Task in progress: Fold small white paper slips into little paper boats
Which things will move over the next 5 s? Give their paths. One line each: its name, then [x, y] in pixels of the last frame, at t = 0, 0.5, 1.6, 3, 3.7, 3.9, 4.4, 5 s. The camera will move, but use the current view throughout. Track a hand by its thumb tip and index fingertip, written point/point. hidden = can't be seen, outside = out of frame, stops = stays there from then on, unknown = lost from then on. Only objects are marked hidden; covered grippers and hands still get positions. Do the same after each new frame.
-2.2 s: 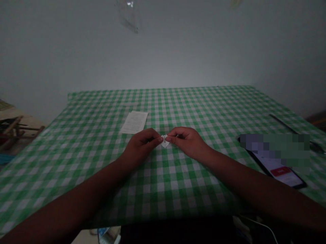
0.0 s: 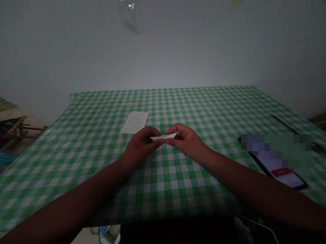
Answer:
small white paper boat: [164, 137] [164, 136] [164, 141] [165, 142] [166, 141] [166, 142] [161, 141] [172, 121]
left hand: [165, 141]/[160, 137] [164, 138]/[157, 138] [162, 143]/[161, 144] [155, 147]/[162, 145] [163, 146]/[162, 144] [160, 147]/[162, 144] [153, 138]/[156, 133] [147, 133]/[146, 129]
right hand: [165, 141]/[169, 136] [166, 138]/[171, 133] [166, 142]/[165, 140] [179, 140]/[169, 138] [167, 141]/[167, 134] [170, 137]/[170, 132] [166, 153]/[165, 148] [171, 141]/[171, 129]

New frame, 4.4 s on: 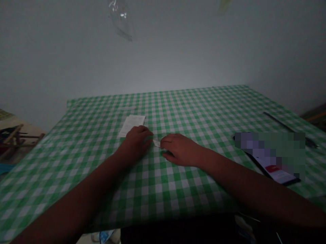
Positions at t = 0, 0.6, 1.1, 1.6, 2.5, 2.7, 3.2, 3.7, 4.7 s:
small white paper boat: [158, 144] [168, 124] stops
white printed paper slip: [133, 123] [133, 123] [135, 124] [136, 125] [154, 137] [148, 134] [135, 124] [134, 123] [162, 141]
left hand: [150, 141]/[153, 136] [144, 137]/[143, 133] [142, 135]/[143, 133] [138, 135]/[139, 138] [156, 147]/[155, 150] [146, 141]/[146, 143] [138, 131]/[135, 132] [143, 133]/[138, 134] [161, 150]/[163, 146]
right hand: [163, 155]/[162, 151] [168, 143]/[168, 131] [168, 141]/[168, 138] [169, 142]/[169, 138] [168, 141]/[167, 135] [167, 142]/[166, 137] [167, 144]/[166, 140] [168, 146]/[166, 140] [166, 145]/[161, 146]

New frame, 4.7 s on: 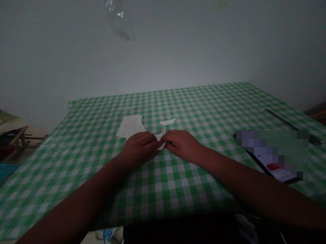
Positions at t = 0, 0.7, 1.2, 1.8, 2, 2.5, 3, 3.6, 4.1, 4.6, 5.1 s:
white printed paper slip: [159, 140] [163, 149] [167, 145] [167, 145] [165, 145] [163, 141] stops
left hand: [160, 149]/[163, 145] [158, 159]/[164, 152] [159, 156]/[162, 149] [160, 158]/[165, 149] [159, 159]/[166, 149] [157, 154]/[163, 144] [155, 149]/[159, 143] [153, 147]/[158, 143] [154, 150]/[159, 145] [156, 149]/[158, 142] [160, 150]/[160, 140]
right hand: [166, 144]/[161, 145] [174, 150]/[162, 137] [182, 144]/[173, 140] [172, 143]/[165, 140] [171, 144]/[167, 145] [169, 147]/[167, 146] [169, 151]/[165, 150] [167, 153]/[162, 153] [167, 150]/[162, 149] [166, 150]/[161, 148] [165, 148]/[159, 145]

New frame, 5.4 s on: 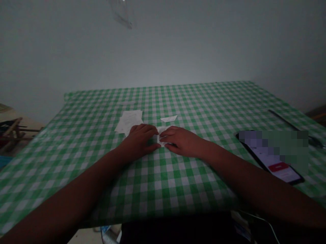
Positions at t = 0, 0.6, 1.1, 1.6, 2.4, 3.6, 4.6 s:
right hand: [166, 146]/[159, 144] [166, 146]/[160, 144] [166, 146]/[160, 144] [167, 146]/[160, 145] [164, 146]/[159, 146] [165, 146]/[160, 146] [171, 129]/[169, 131]

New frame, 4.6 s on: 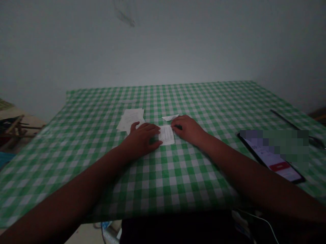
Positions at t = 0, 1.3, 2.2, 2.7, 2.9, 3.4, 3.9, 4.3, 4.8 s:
right hand: [173, 128]/[171, 130] [175, 133]/[176, 138] [175, 136]/[177, 136] [176, 141]/[180, 139] [176, 142]/[180, 139] [174, 133]/[178, 134] [173, 125]/[178, 128] [176, 132]/[172, 133] [178, 128]/[170, 127]

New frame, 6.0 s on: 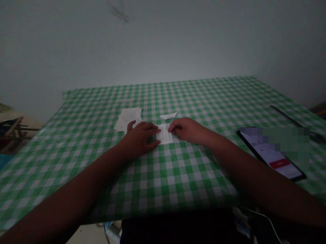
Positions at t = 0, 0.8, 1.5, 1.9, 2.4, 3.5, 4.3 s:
left hand: [159, 143]/[161, 132] [159, 142]/[161, 133] [159, 142]/[161, 133] [157, 140]/[161, 133] [157, 143]/[163, 136] [158, 138]/[158, 139] [159, 136]/[159, 138]
right hand: [176, 131]/[169, 133] [180, 137]/[173, 141] [175, 126]/[169, 127] [176, 133]/[171, 134] [174, 137]/[169, 137] [167, 135]/[164, 136] [168, 132]/[167, 134]

